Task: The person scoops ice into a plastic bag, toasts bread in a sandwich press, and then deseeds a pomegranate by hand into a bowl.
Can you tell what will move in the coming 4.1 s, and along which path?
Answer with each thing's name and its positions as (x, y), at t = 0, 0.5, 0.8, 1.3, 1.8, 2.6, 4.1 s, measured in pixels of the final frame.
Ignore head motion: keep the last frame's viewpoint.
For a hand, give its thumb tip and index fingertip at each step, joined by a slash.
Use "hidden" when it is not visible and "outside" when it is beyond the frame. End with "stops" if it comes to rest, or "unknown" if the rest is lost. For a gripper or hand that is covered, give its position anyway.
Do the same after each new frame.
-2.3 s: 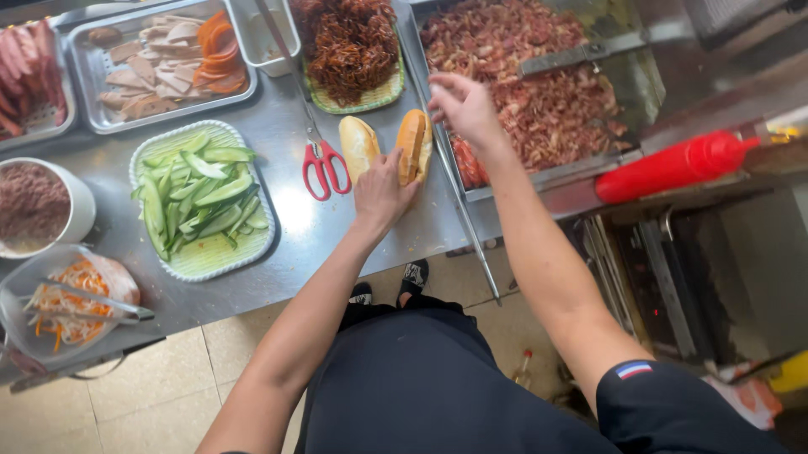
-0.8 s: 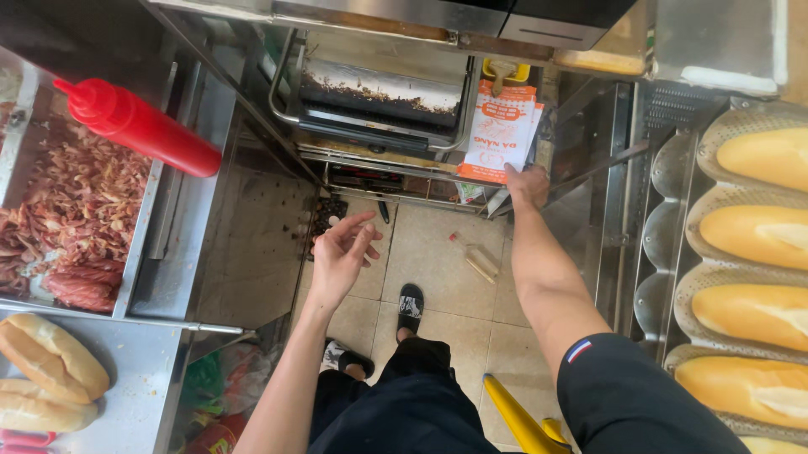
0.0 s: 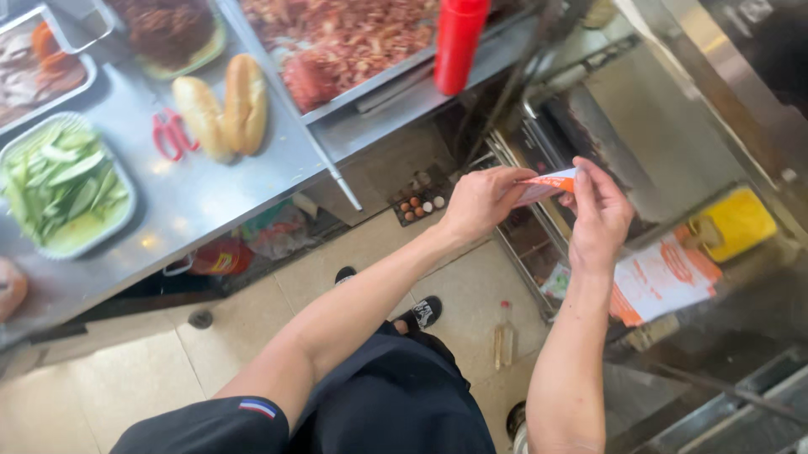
white and orange paper sandwich bag: (545, 187) (313, 233) (200, 261) (175, 308) (397, 218) (559, 109) (588, 126)
metal tongs: outside outside outside (13, 275) (418, 103) (620, 175) (633, 257)
sandwich press lid: (619, 139) (619, 139) (619, 139) (619, 139) (619, 139) (668, 94) (674, 118)
left hand: (536, 186)/(538, 170) (244, 214)/(266, 224) (144, 281)/(154, 283) (127, 323)/(134, 323) (359, 205)/(369, 193) (575, 88)/(580, 84) (606, 109)/(600, 92)
right hand: (581, 174)/(578, 160) (264, 194)/(263, 186) (61, 233)/(54, 222) (76, 261)/(82, 244) (464, 147)/(450, 153) (625, 205)/(609, 199) (639, 292)/(636, 283)

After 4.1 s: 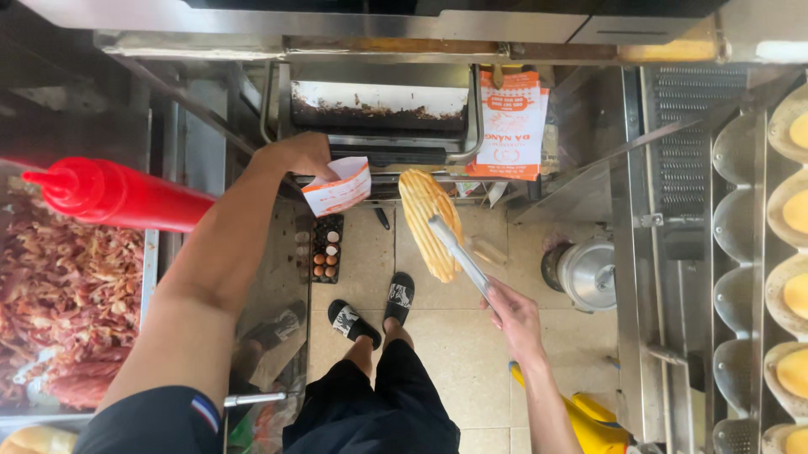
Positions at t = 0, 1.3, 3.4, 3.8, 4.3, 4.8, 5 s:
white and orange paper sandwich bag: (338, 187) outside outside stops
metal tongs: (462, 259) outside hidden outside stops
toasted pressed baguette: (429, 223) outside outside stops
left hand: (332, 183)/(315, 171) outside unknown
right hand: (489, 292)/(482, 279) outside unknown

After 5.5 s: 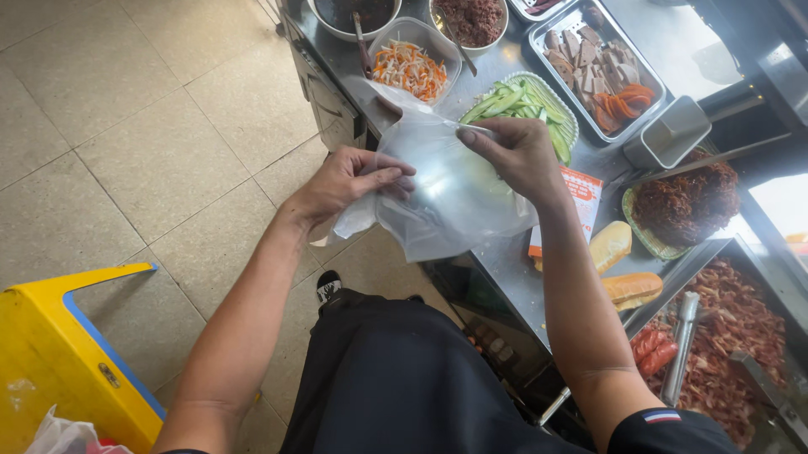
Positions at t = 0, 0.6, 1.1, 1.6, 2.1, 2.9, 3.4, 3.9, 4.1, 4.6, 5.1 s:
white and orange paper sandwich bag: (576, 208) (576, 208) (576, 208) (576, 208) (576, 208) (576, 208) (576, 208) (539, 232) (506, 200) (526, 189) (524, 158)
toasted pressed baguette: (540, 262) (540, 262) (540, 262) (540, 262) (540, 262) (540, 262) (540, 262) (527, 283) (507, 246) hidden hidden
clear plastic bag: (436, 183) (457, 166) (419, 200) (418, 159) (440, 111) (492, 131) (495, 155) (499, 151) (495, 144) (516, 182) (538, 132)
left hand: (398, 171)/(411, 168) (415, 178)/(415, 178) (430, 165)/(429, 166) (416, 150)/(427, 156) (419, 115)/(417, 109) (440, 85)/(451, 69) (478, 139)/(476, 132) (492, 123)/(502, 107) (482, 98)/(500, 117) (488, 241)/(524, 174) (525, 79)/(552, 18)
right hand: (461, 141)/(463, 132) (503, 142)/(505, 137) (457, 153)/(461, 167) (451, 154)/(458, 146) (479, 131)/(500, 107) (563, 142)/(580, 122) (533, 242)/(545, 268) (584, 269)/(564, 243) (547, 239)/(529, 218) (501, 179)/(500, 165) (549, 233)/(561, 200)

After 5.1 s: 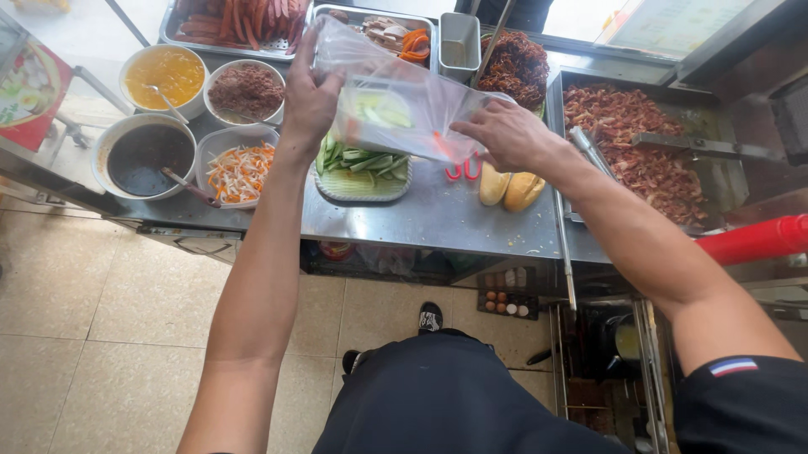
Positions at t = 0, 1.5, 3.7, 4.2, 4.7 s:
white and orange paper sandwich bag: (401, 126) (650, 19) hidden hidden hidden
clear plastic bag: (391, 101) (646, 4) hidden hidden hidden
left hand: (346, 77)/(322, 23) (465, 190)/(453, 179) (457, 182)/(447, 169) (464, 184)/(451, 173) (478, 162)/(476, 172)
right hand: (469, 155)/(452, 127) outside unknown

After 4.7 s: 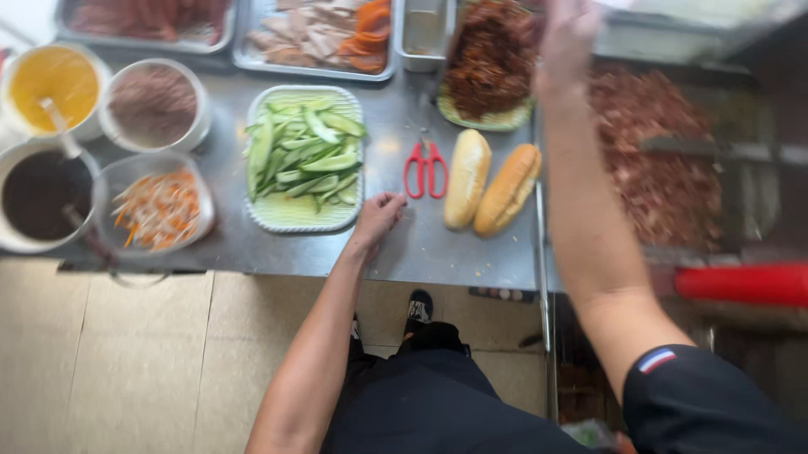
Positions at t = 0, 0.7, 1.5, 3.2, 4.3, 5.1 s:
left hand: (409, 190)/(410, 198) (647, 332)/(659, 313) (678, 286)/(679, 277) unknown
right hand: outside (693, 340)/(686, 318) (668, 331)/(666, 324) outside outside outside

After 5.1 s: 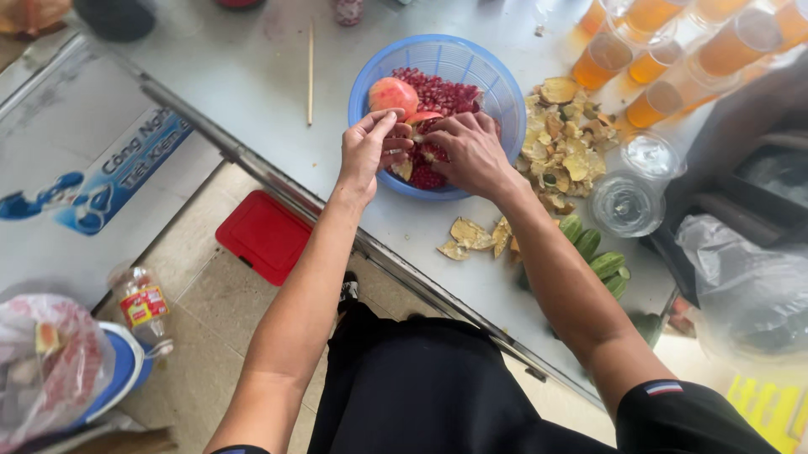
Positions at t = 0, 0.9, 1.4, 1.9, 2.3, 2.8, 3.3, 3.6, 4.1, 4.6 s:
partly peeled pomegranate piece: (436, 141) (514, 91) (549, 91) (544, 84) (556, 89) (556, 83) (560, 73) (563, 72) (573, 71) (580, 77)
left hand: (390, 116)/(401, 114) (483, 99)/(483, 96) (532, 63)/(518, 101) (528, 66)/(523, 90) (531, 76)/(537, 85) (529, 65)/(528, 82) (524, 62)/(527, 79) (531, 64)/(529, 82) (530, 62)/(527, 77) (540, 54)/(543, 76)
right hand: (433, 168)/(424, 140) (478, 129)/(525, 80) (511, 107)/(555, 76) (544, 90)/(548, 81) (577, 93)/(563, 82) (601, 97)/(580, 90) (543, 104)/(554, 89) (542, 113)/(554, 92) (547, 124)/(550, 96) (558, 107)/(628, 95)

